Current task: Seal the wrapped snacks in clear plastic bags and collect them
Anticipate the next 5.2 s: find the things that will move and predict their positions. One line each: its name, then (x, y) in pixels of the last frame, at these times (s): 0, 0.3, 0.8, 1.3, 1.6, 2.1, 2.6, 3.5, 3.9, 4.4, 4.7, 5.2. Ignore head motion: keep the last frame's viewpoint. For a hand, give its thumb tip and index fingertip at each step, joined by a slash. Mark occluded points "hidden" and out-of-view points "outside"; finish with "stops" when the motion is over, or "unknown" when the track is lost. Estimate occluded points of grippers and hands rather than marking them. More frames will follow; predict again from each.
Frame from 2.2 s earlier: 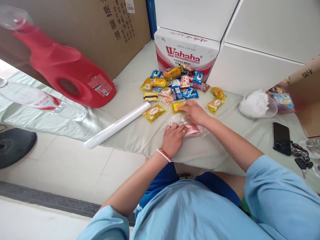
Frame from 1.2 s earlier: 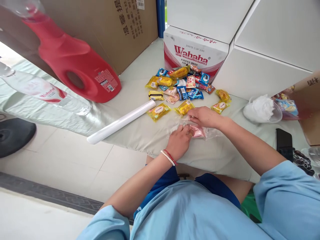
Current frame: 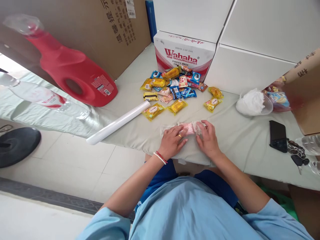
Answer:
pink snack in clear plastic wrap: (187, 129) (189, 128) (180, 131) (180, 131) (186, 129) (189, 128) (181, 126) (205, 133) (223, 133) (311, 97) hidden hidden
left hand: (186, 139)/(188, 129) (183, 137)/(189, 131) (171, 138)/(179, 138) (169, 131)/(167, 134) (187, 134)/(187, 126) (186, 140)/(188, 129) (181, 135)/(185, 125) (206, 153)/(214, 144) (201, 154)/(212, 146) (174, 143)/(179, 138) stops
right hand: (197, 134)/(194, 123) (206, 134)/(200, 133) (182, 133)/(176, 130) (184, 133)/(177, 133) (185, 133)/(180, 132) (207, 128)/(207, 127) (186, 121)/(184, 122) (214, 140)/(208, 139) (231, 139)/(227, 139) (316, 96)/(313, 94) unknown

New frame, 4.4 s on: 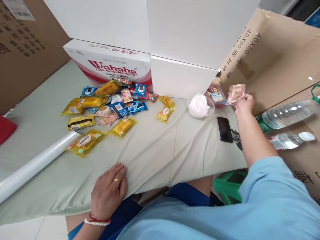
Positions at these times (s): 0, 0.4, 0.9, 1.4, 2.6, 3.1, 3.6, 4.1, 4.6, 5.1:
clear plastic sheet: hidden hidden hidden hidden (142, 170) (151, 169) (160, 161) (160, 155) (167, 151) (162, 153)
left hand: (123, 176)/(129, 167) (122, 176)/(129, 165) (122, 175)/(127, 167) (116, 179)/(122, 173) (126, 169)/(129, 174) (140, 176)/(136, 161) (143, 168)/(151, 158) (118, 170)/(113, 165) (147, 164)/(150, 165) (138, 158)/(142, 162)

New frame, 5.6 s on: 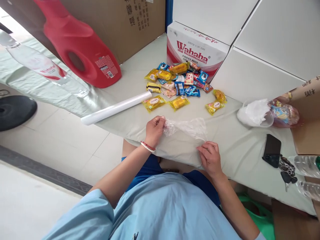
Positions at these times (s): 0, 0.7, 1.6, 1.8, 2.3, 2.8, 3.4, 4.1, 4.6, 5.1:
clear plastic sheet: (185, 131) (181, 134) (199, 138) (201, 140) (186, 136) (184, 135) (188, 137) (188, 135) stops
yellow wrapped cake: (178, 103) (178, 103) (178, 103) (178, 103) (178, 103) (178, 103) (178, 103) (178, 103) (178, 103) (198, 92)
left hand: (166, 117)/(166, 125) (155, 119)/(157, 124) (177, 126)/(175, 128) (184, 127)/(179, 127) (166, 124)/(166, 127) (169, 135)/(172, 136) (178, 120)/(178, 113) (177, 128)/(175, 117) (178, 131)/(176, 119) (178, 131)/(176, 119)
right hand: (201, 149)/(196, 147) (199, 153)/(195, 151) (215, 165)/(207, 159) (225, 140)/(218, 135) (194, 131)/(195, 124) (188, 132)/(186, 120) (186, 133)/(185, 120) (193, 147)/(187, 138) (196, 118)/(192, 117) (199, 100)/(197, 89)

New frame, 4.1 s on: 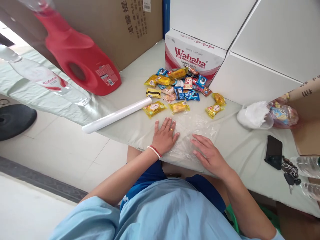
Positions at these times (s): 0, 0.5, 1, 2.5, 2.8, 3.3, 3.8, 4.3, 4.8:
clear plastic sheet: (189, 140) (186, 140) (188, 139) (188, 139) (188, 139) (188, 139) (188, 139) (186, 140) (190, 131)
yellow wrapped cake: (179, 107) (179, 107) (198, 97) (187, 134) stops
blue snack packet: (191, 96) (191, 96) (191, 96) (190, 97) (196, 125) (185, 130) (186, 132) (190, 132) (190, 132)
left hand: (178, 133)/(176, 122) (179, 136)/(176, 124) (178, 136)/(176, 124) (175, 134)/(176, 123) (175, 134)/(176, 123) (175, 134)/(176, 123) (171, 133)/(174, 122) (163, 158)/(169, 145) (171, 122)/(168, 125)
right hand: (195, 152)/(189, 143) (197, 123)/(193, 121) (198, 105)/(196, 94) (192, 92)/(191, 94) (196, 119)/(194, 116) (187, 137)/(184, 126) (186, 140)/(182, 129) (197, 165)/(195, 156) (210, 138)/(208, 139)

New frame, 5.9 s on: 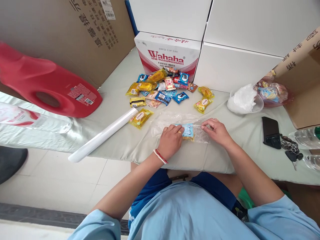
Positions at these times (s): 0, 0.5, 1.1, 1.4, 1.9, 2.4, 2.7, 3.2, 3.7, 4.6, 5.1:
clear plastic sheet: (186, 130) (187, 129) (187, 136) (184, 136) (184, 137) (178, 135) (175, 131) (176, 134) (183, 132) (177, 137) (178, 132)
yellow wrapped cake: (186, 137) (189, 137) (189, 142) hidden hidden hidden (173, 131) (173, 133) hidden hidden (177, 128)
blue snack packet: (186, 131) (188, 128) (188, 135) (186, 136) (185, 137) (181, 139) (179, 133) (180, 134) (185, 133) (177, 141) (179, 138)
left hand: (181, 134)/(185, 131) (183, 132)/(187, 131) (183, 137)/(188, 136) (179, 132)/(184, 129) (180, 133)/(181, 131) (176, 126)/(171, 123) (169, 126)/(166, 123) (167, 131)/(164, 128) (179, 134)/(184, 131) (173, 147)/(181, 142) (174, 132)/(173, 127)
right hand: (202, 127)/(201, 128) (186, 118)/(187, 111) (185, 125)/(182, 126) (186, 131)/(182, 129) (184, 127)/(180, 126) (180, 134)/(174, 132) (180, 142)/(173, 140) (181, 144)/(172, 143) (187, 146)/(180, 146) (172, 130)/(174, 132) (178, 131)/(177, 129)

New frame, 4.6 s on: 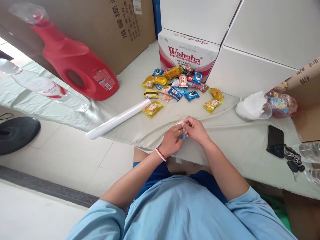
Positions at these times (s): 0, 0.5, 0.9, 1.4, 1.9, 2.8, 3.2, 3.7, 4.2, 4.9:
clear plastic sheet: (184, 131) (185, 127) (204, 130) (295, 98) (271, 92) hidden hidden hidden hidden hidden
yellow wrapped cake: hidden (185, 122) (205, 130) (295, 98) (269, 93) (272, 93) stops
clear plastic sheet: hidden hidden hidden hidden hidden (280, 87) (214, 122) (175, 144) (168, 138) (177, 140)
left hand: (180, 140)/(188, 136) (182, 126)/(180, 122) (200, 147)/(207, 147) (169, 132)/(170, 126) (170, 135)/(173, 129) (169, 136)/(173, 134) (178, 133)/(177, 125) (175, 147)/(174, 135) (165, 135)/(163, 138) (174, 137)/(173, 143)
right hand: (181, 124)/(183, 126) (186, 126)/(185, 124) (211, 134)/(209, 131) (296, 102)/(309, 99) (272, 89)/(272, 90) (284, 89)/(289, 91) (212, 123)/(217, 123) (260, 108)/(265, 105) (253, 104)/(247, 103) (182, 137)/(183, 139)

